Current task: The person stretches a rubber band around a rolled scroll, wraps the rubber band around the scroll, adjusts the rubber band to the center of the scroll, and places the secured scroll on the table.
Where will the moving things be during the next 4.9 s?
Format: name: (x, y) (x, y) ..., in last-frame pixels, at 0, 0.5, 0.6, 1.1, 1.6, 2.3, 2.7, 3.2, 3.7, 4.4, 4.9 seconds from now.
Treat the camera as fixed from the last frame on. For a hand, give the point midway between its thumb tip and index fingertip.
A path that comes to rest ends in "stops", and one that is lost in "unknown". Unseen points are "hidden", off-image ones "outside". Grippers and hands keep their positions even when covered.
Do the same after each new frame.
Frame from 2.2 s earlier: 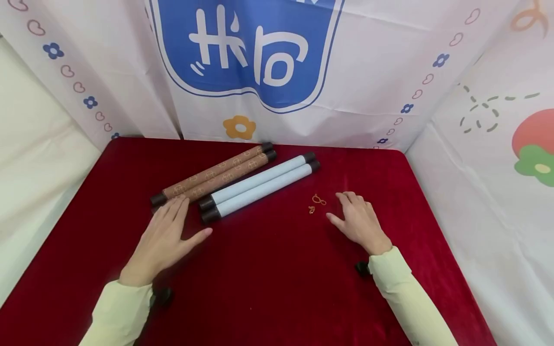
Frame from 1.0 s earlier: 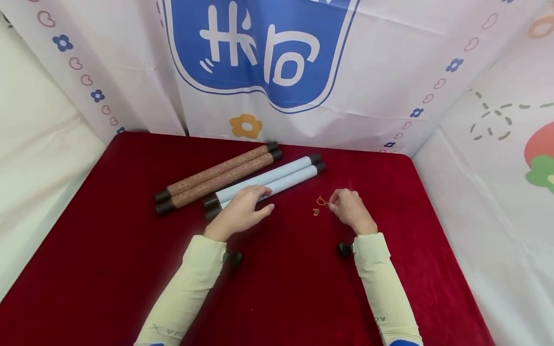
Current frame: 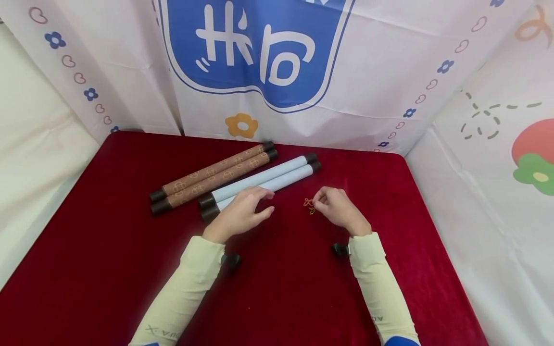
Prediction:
tan rubber band: (309, 203) (293, 211) (291, 213) (287, 218) (285, 218) (267, 204) (269, 213) (274, 216) (280, 222) (279, 214) (270, 225)
left hand: (266, 202) (274, 210) (276, 212) (278, 219) (274, 217) (252, 201) (258, 206) (264, 211) (263, 222) (254, 217) (257, 216)
right hand: (307, 203) (292, 212) (289, 213) (283, 218) (288, 217) (302, 204) (287, 210) (274, 215) (283, 216) (291, 211) (282, 215)

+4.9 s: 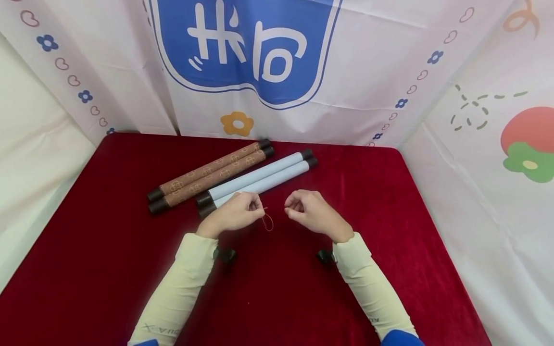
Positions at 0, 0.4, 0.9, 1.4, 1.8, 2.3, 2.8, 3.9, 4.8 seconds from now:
light blue scroll: (258, 183) (258, 183) (258, 183) (258, 183) (258, 183) (258, 183) (258, 181) (252, 189) (250, 206)
tan rubber band: (267, 220) (270, 218) (276, 203) (277, 198) (293, 196) (304, 197) (306, 196) (318, 187) (309, 185)
left hand: (254, 212) (257, 212) (266, 211) (268, 214) (259, 199) (256, 179) (264, 179) (257, 191) (254, 209)
right hand: (279, 210) (266, 214) (262, 204) (270, 189) (282, 194) (292, 198) (294, 197) (306, 185) (294, 187)

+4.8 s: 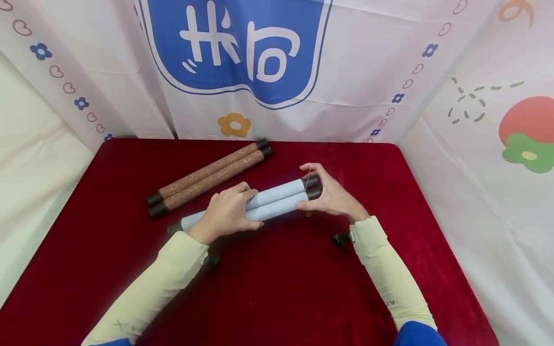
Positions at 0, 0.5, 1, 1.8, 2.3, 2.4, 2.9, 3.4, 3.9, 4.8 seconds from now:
light blue scroll: (248, 207) (248, 212) (247, 214) (247, 214) (244, 213) (245, 213) (247, 218) (240, 209) (233, 196) (240, 206)
tan rubber band: (307, 184) (292, 202) (287, 203) (292, 197) (289, 197) (287, 198) (281, 199) (283, 198) (289, 202) (301, 188)
left hand: (253, 210) (255, 214) (251, 215) (252, 216) (250, 214) (251, 214) (264, 207) (272, 190) (269, 176) (271, 173)
right hand: (292, 186) (290, 195) (292, 186) (294, 200) (291, 213) (288, 213) (275, 195) (282, 211) (289, 223) (311, 200)

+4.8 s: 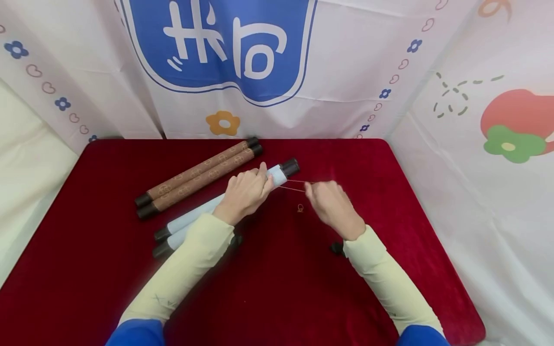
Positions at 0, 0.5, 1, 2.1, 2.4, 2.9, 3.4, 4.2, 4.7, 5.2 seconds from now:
light blue scroll: (230, 205) (236, 218) (237, 218) (236, 217) (236, 216) (237, 215) stops
tan rubber band: (292, 185) (282, 182) (279, 197) (276, 199) (278, 200) (273, 200) (270, 201) (264, 203) (258, 205) (257, 206)
left hand: (261, 171) (269, 187) (275, 191) (275, 201) (283, 198) (278, 198) (271, 202) (267, 202) (259, 207) (264, 206)
right hand: (302, 197) (281, 190) (284, 179) (290, 176) (291, 175) stops

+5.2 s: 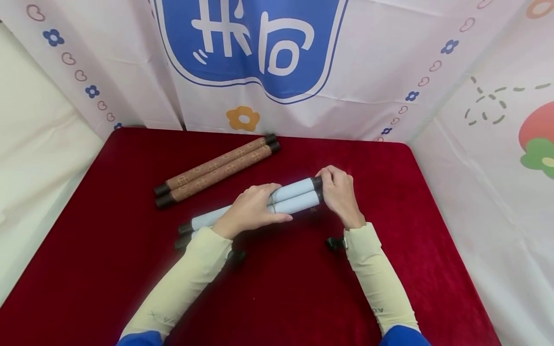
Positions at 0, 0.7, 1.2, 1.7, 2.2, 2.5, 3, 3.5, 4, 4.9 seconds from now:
light blue scroll: (254, 209) (255, 208) (257, 207) (259, 206) (261, 189) (268, 183) stops
tan rubber band: (273, 204) (267, 205) (262, 206) (264, 204) (268, 185) (277, 178) stops
tan rubber band: (313, 210) (313, 210) (313, 210) (313, 210) (313, 210) (313, 210) (313, 209) (308, 205) (293, 201) (285, 205)
left hand: (280, 204) (271, 206) (265, 207) (260, 207) (263, 188) (270, 181) (272, 183) (275, 179) (284, 204) (255, 209)
right hand: (313, 173) (315, 172) (316, 173) (321, 172) (318, 197) (309, 205) (306, 210) (302, 206) (287, 201) (297, 204)

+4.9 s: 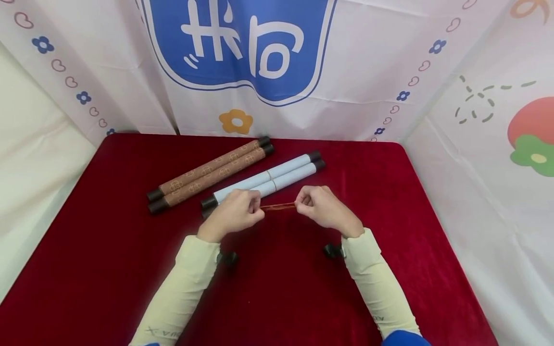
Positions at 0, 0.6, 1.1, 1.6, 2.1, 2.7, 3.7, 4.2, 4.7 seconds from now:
tan rubber band: (278, 207) (281, 208) (279, 204) (277, 207) (264, 215) (278, 205) (287, 199) (291, 200) (292, 199)
left hand: (249, 211) (259, 211) (257, 208) (256, 206) (259, 207) (270, 208) (223, 183) (208, 172) (212, 175)
right hand: (291, 205) (284, 205) (284, 202) (283, 203) (271, 208) (265, 194) (278, 197) stops

